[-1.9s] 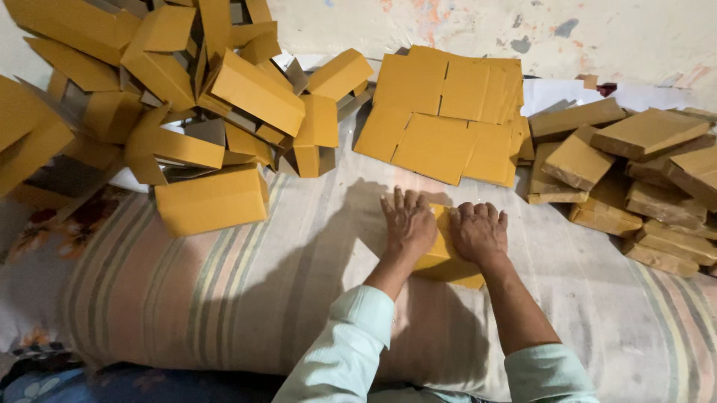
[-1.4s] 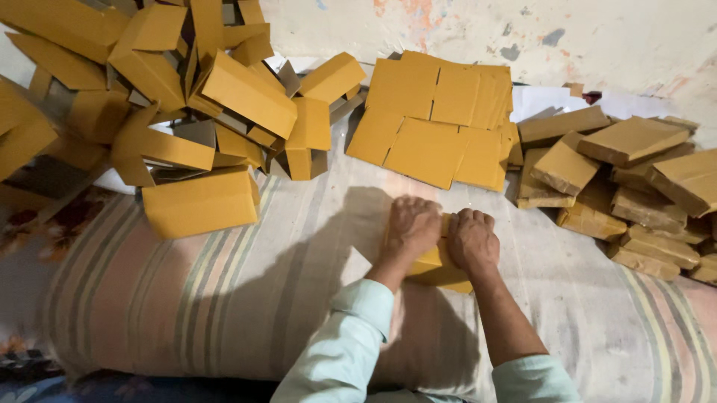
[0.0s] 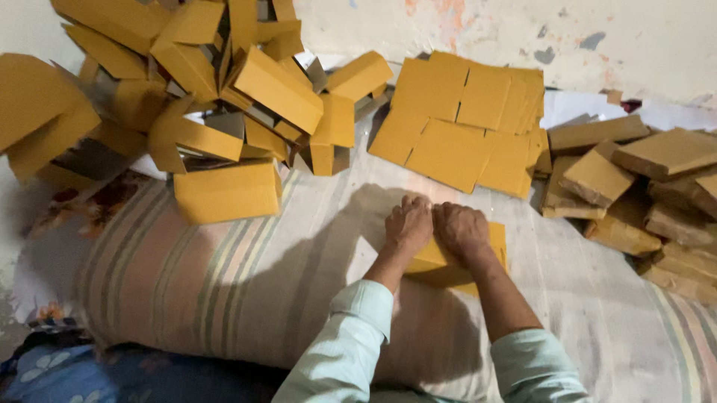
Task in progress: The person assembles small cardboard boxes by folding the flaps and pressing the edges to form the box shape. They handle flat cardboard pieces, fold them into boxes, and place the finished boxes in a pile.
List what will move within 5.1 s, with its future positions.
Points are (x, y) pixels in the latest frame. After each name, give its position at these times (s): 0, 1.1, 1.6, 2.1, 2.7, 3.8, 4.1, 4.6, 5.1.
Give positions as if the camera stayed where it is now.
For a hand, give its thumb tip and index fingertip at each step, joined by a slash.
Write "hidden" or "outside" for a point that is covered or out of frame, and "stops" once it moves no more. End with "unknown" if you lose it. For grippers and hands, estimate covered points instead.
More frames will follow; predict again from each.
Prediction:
left hand: (427, 206)/(421, 205) (433, 210)/(421, 206) (430, 208)/(421, 207) (460, 274)/(459, 223) (459, 268)/(439, 220) (441, 214)/(436, 205) (433, 217)/(429, 207) (448, 207)/(431, 203) (441, 205)/(433, 207)
right hand: (438, 216)/(442, 215) (413, 262)/(447, 215) (447, 251)/(467, 215) (473, 238)/(479, 218) (471, 240)/(480, 218) (459, 213)/(458, 211) (442, 205)/(445, 206) (481, 217)/(485, 221) (472, 213)/(483, 225)

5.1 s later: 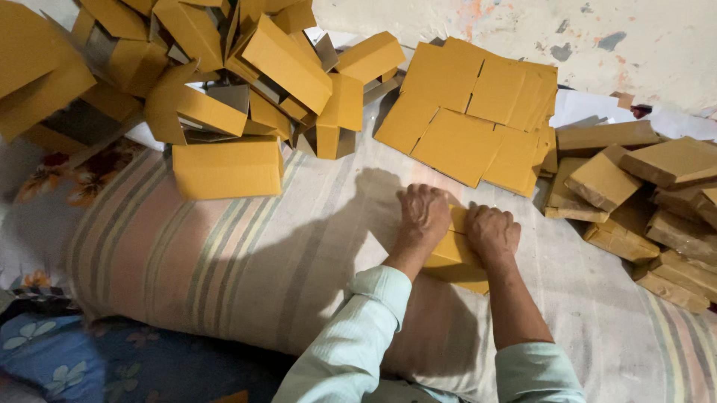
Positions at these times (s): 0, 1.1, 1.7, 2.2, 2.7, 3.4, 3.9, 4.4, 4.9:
left hand: (444, 199)/(435, 200) (447, 272)/(445, 220) (436, 261)/(429, 214) (433, 257)/(430, 216) (442, 252)/(442, 217) (431, 266)/(436, 219) (436, 256)/(446, 222) (437, 230)/(437, 221) (444, 217)/(442, 195)
right hand: (473, 208)/(483, 221) (456, 262)/(481, 216) (473, 265)/(491, 231) (476, 264)/(485, 233) (471, 263)/(476, 233) (467, 267)/(476, 233) (460, 262)/(463, 231) (462, 218)/(465, 214) (451, 208)/(456, 207)

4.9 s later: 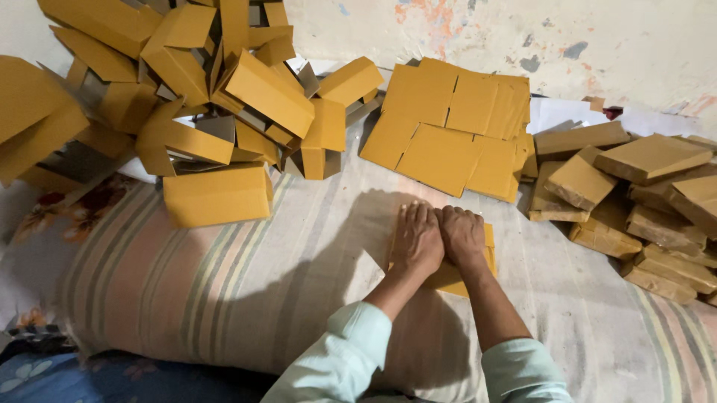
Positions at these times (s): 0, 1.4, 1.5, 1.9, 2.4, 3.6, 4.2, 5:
left hand: (433, 228)/(429, 206) (444, 208)/(431, 216) stops
right hand: (440, 218)/(445, 217) (452, 213)/(464, 225) (451, 215)/(465, 224) (457, 217)/(459, 222) (455, 211)/(465, 227) stops

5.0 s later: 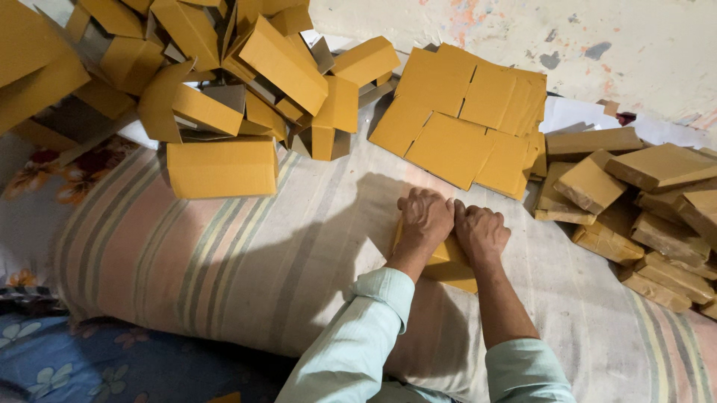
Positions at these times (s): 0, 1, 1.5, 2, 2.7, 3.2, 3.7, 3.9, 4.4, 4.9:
left hand: (453, 198)/(435, 206) (449, 198)/(438, 209) (451, 199)/(436, 208) (448, 203)/(447, 203) (437, 205)/(434, 203) (434, 212)/(431, 205) (445, 234)/(444, 211) (445, 264)/(443, 216) (428, 257)/(429, 214) (447, 249)/(441, 221)
right hand: (458, 204)/(466, 219) (466, 207)/(473, 222) (459, 204)/(467, 222) (461, 206)/(463, 218) (465, 210)/(467, 218) (459, 208)/(467, 214) (477, 230)/(490, 210) (472, 230)/(484, 211) (439, 247)/(449, 219) (454, 256)/(453, 228)

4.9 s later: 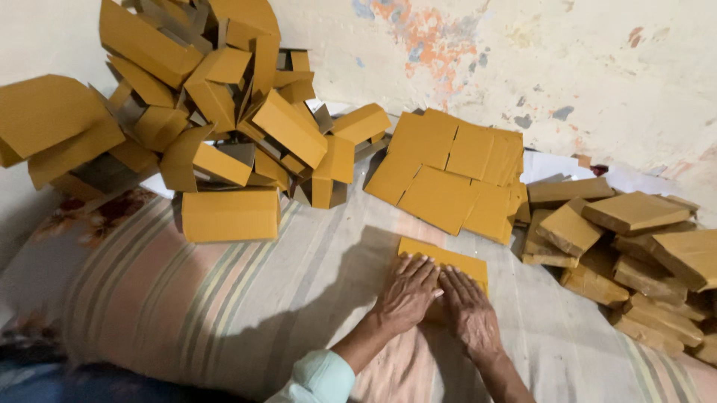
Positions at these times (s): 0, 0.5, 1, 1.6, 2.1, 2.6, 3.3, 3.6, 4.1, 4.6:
left hand: (440, 292)/(433, 265) (433, 267)/(428, 238) (430, 233)/(425, 242) (440, 276)/(440, 252) (427, 314)/(432, 260) (432, 310)/(426, 258) (421, 309)/(424, 260) (423, 307)/(416, 256) (429, 290)/(420, 261) (432, 269)/(426, 243)
right hand: (447, 299)/(445, 272) (439, 251)/(435, 239) (453, 243)/(461, 259) (456, 274)/(465, 259) (454, 306)/(467, 264) (456, 308)/(467, 271) (451, 304)/(451, 272) (463, 308)/(463, 275) (447, 306)/(447, 273) (440, 266)/(435, 242)

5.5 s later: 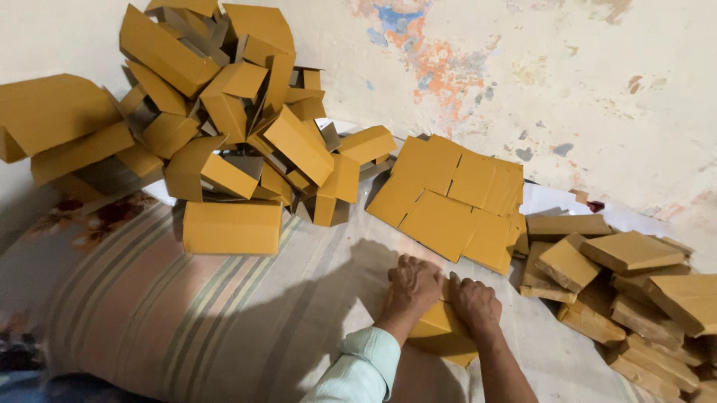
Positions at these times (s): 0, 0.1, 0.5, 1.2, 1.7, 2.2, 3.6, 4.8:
small yellow-brown cardboard box: (438, 318) (440, 319) (435, 316) (437, 307) (437, 309) (436, 313) (421, 312) (422, 314)
left hand: (441, 272)/(431, 272) (440, 273)/(428, 274) (439, 274)/(435, 259) (419, 337)/(421, 281) (441, 307)/(422, 279) (440, 282)/(428, 269) (401, 321)/(399, 301) (390, 313)/(377, 282)
right hand: (452, 283)/(455, 275) (454, 285)/(457, 279) (448, 298)/(466, 281) (446, 336)/(462, 289) (452, 314)/(459, 292) (446, 296)/(446, 276) (455, 334)/(461, 315) (377, 300)/(387, 274)

